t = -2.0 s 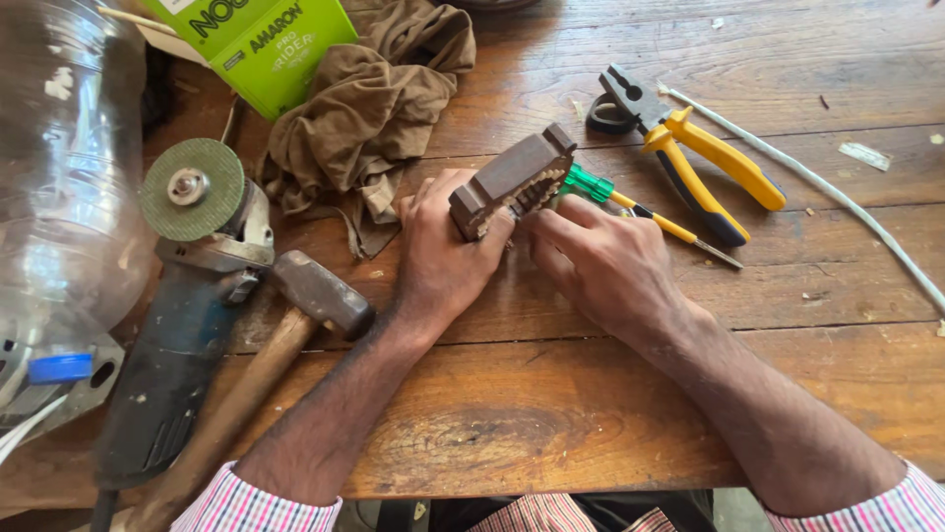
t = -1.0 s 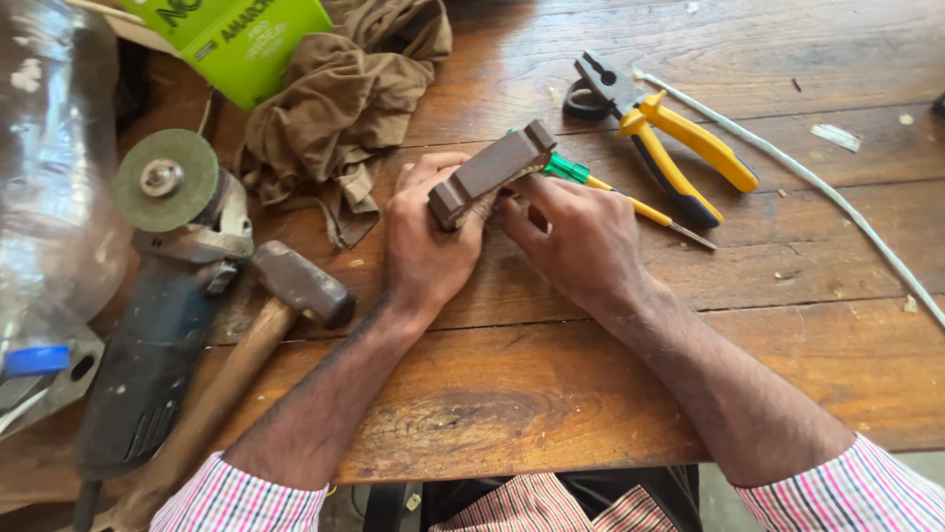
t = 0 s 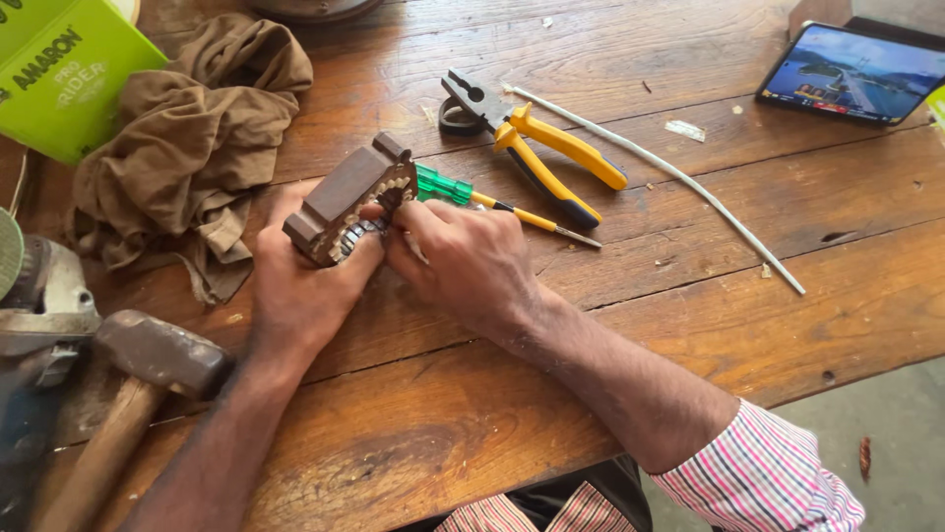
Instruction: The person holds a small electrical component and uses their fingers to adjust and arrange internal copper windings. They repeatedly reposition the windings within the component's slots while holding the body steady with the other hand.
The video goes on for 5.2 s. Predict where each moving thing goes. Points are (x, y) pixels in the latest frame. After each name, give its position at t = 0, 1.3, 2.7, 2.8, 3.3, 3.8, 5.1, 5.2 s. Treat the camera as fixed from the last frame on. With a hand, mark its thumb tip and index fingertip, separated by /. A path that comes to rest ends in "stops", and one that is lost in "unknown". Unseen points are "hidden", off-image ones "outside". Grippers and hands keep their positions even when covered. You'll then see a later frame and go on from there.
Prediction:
brown motor stator with copper windings: (351, 201) (345, 200) (338, 196) (330, 183) (343, 196) stops
left hand: (374, 234)/(364, 199) (352, 208)/(339, 199) (350, 216)/(286, 185) (348, 213)/(327, 200) (355, 224)/(302, 179) (361, 229)/(327, 191) stops
right hand: (385, 234)/(401, 227) (385, 243)/(397, 215) (391, 241)/(408, 239) (390, 240)/(407, 238) (388, 236)/(405, 216) (387, 249)/(387, 213) (387, 232)/(400, 220) (386, 232)/(394, 218)

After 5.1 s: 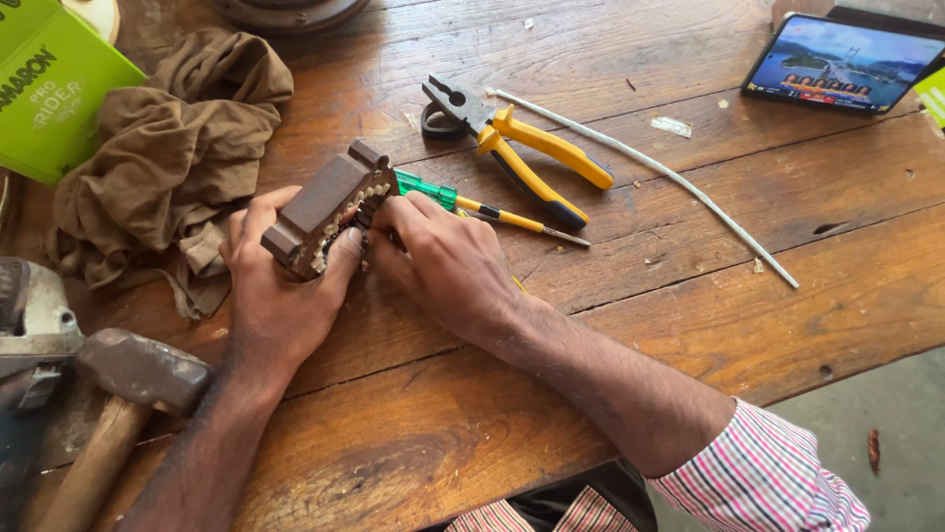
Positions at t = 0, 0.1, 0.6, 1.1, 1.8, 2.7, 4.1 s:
brown motor stator with copper windings: (331, 210) (330, 211) (334, 211) (338, 211) (359, 203) (363, 202) (358, 207)
left hand: (353, 239)/(317, 200) (354, 240)/(319, 202) (357, 240)/(322, 201) (370, 245)/(361, 223) (373, 239)/(344, 199) (369, 244)/(364, 228) (375, 242)/(347, 208)
right hand: (376, 240)/(388, 228) (374, 240)/(382, 226) (386, 249)/(381, 237) (376, 235)/(381, 225) (413, 231)/(404, 210) (409, 238)/(410, 224) (388, 240)/(392, 224)

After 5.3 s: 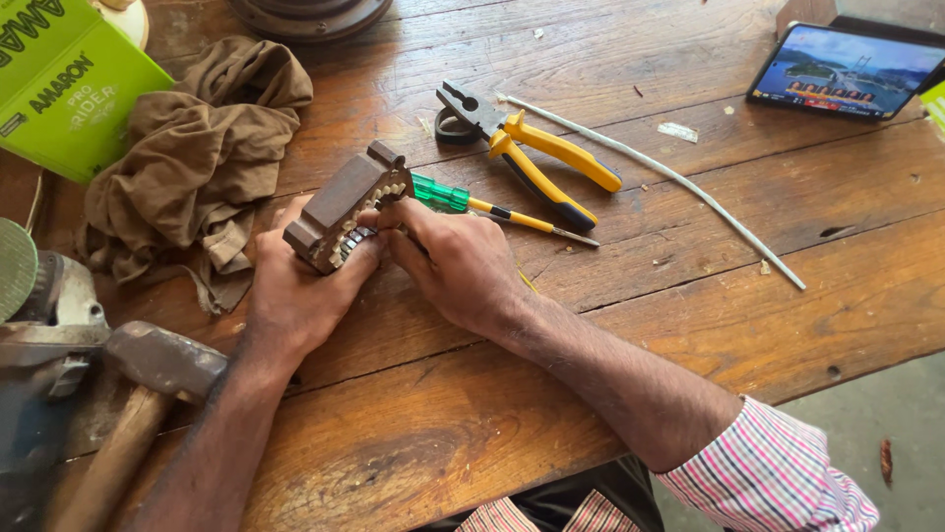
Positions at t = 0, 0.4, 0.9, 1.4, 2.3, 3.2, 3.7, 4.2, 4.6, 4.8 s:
left hand: (379, 241)/(366, 210) (384, 244)/(370, 217) (384, 242)/(375, 216) (380, 241)/(376, 224) (381, 244)/(367, 225) (374, 231)/(357, 214) (368, 230)/(355, 216) (376, 224)/(356, 205) (367, 219)/(352, 216) (367, 217)/(346, 212)
right hand: (386, 240)/(371, 218) (389, 239)/(377, 225) (385, 238)/(389, 225) (384, 244)/(398, 229) (385, 244)/(383, 226) (386, 249)/(384, 219) (396, 253)/(395, 227) (400, 256)/(404, 235) (407, 255)/(410, 232) (405, 254)/(385, 221)

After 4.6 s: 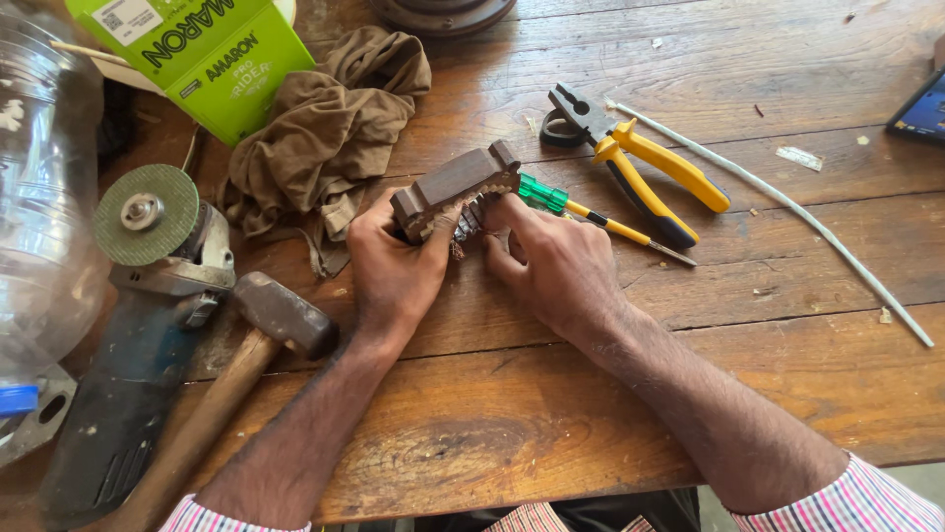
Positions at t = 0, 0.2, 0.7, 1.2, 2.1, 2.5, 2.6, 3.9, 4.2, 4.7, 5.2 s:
brown motor stator with copper windings: (456, 194) (456, 193) (455, 190) (452, 190) (462, 190) (463, 190) (461, 191) (456, 190) (455, 191) (453, 191) (435, 193)
left hand: (458, 206)/(443, 202) (458, 204)/(439, 197) (457, 207)/(449, 195) (453, 219)/(443, 183) (477, 232)/(469, 214) (478, 218)/(466, 204) (475, 217)/(466, 204) (447, 202)/(430, 191) stops
right hand: (489, 246)/(494, 224) (488, 245)/(474, 210) (483, 253)/(465, 200) (486, 244)/(485, 221) (488, 230)/(482, 209) (490, 243)/(494, 219) (490, 245)/(491, 221) (482, 249)/(496, 224) (478, 254)/(465, 219) (480, 245)/(468, 217) (471, 262)/(458, 210)

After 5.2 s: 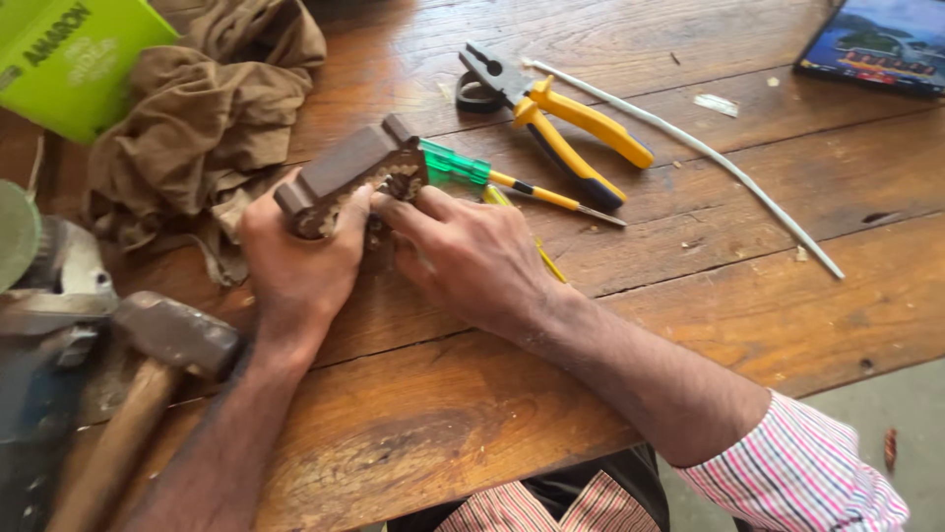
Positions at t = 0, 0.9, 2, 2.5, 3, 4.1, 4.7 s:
left hand: (365, 187)/(348, 173) (364, 208)/(341, 177) (361, 207)/(319, 163) (359, 210)/(318, 167) (362, 208)/(319, 166) (360, 209)/(321, 168) (360, 210)/(327, 173)
right hand: (402, 250)/(379, 196) (420, 243)/(415, 218) unknown

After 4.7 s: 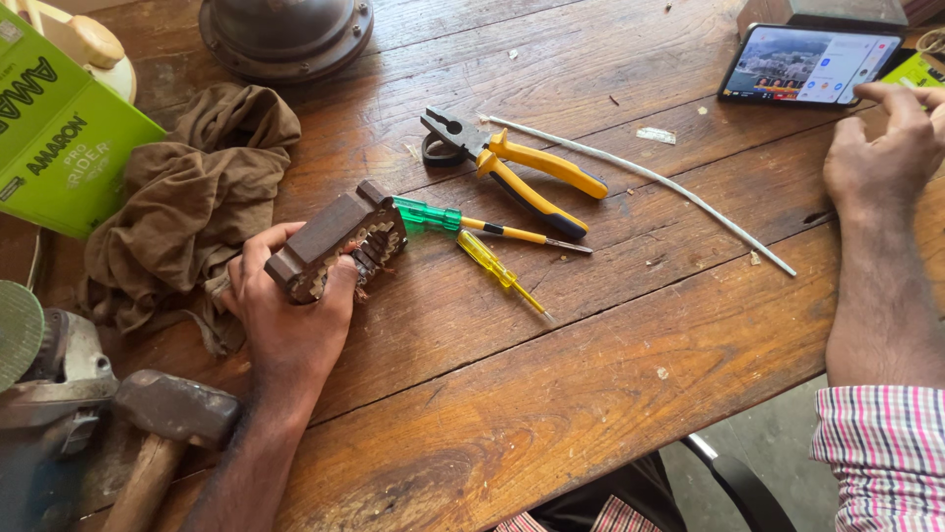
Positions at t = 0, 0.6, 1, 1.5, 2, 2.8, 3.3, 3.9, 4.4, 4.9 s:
brown motor stator with copper windings: (337, 242) (337, 243) (337, 243) (347, 238) (361, 238) (364, 237) (362, 239) (363, 235) (355, 239) (345, 243)
left hand: (347, 268)/(313, 237) (348, 267)/(310, 236) (347, 268)/(312, 236) (351, 261)/(314, 233) (364, 267)/(336, 235) (374, 265)/(354, 239) (397, 270)/(376, 251) (376, 257)/(371, 248) (378, 262)/(359, 245) (363, 250)/(343, 251)
right hand: (865, 113)/(858, 74) (851, 119)/(838, 84) (847, 104)/(822, 56) (824, 93)/(813, 52) (405, 274)/(420, 261) (405, 272)/(399, 251) (392, 264)/(388, 245) (409, 278)/(397, 259) (404, 281)/(398, 263) (399, 286)/(395, 268)

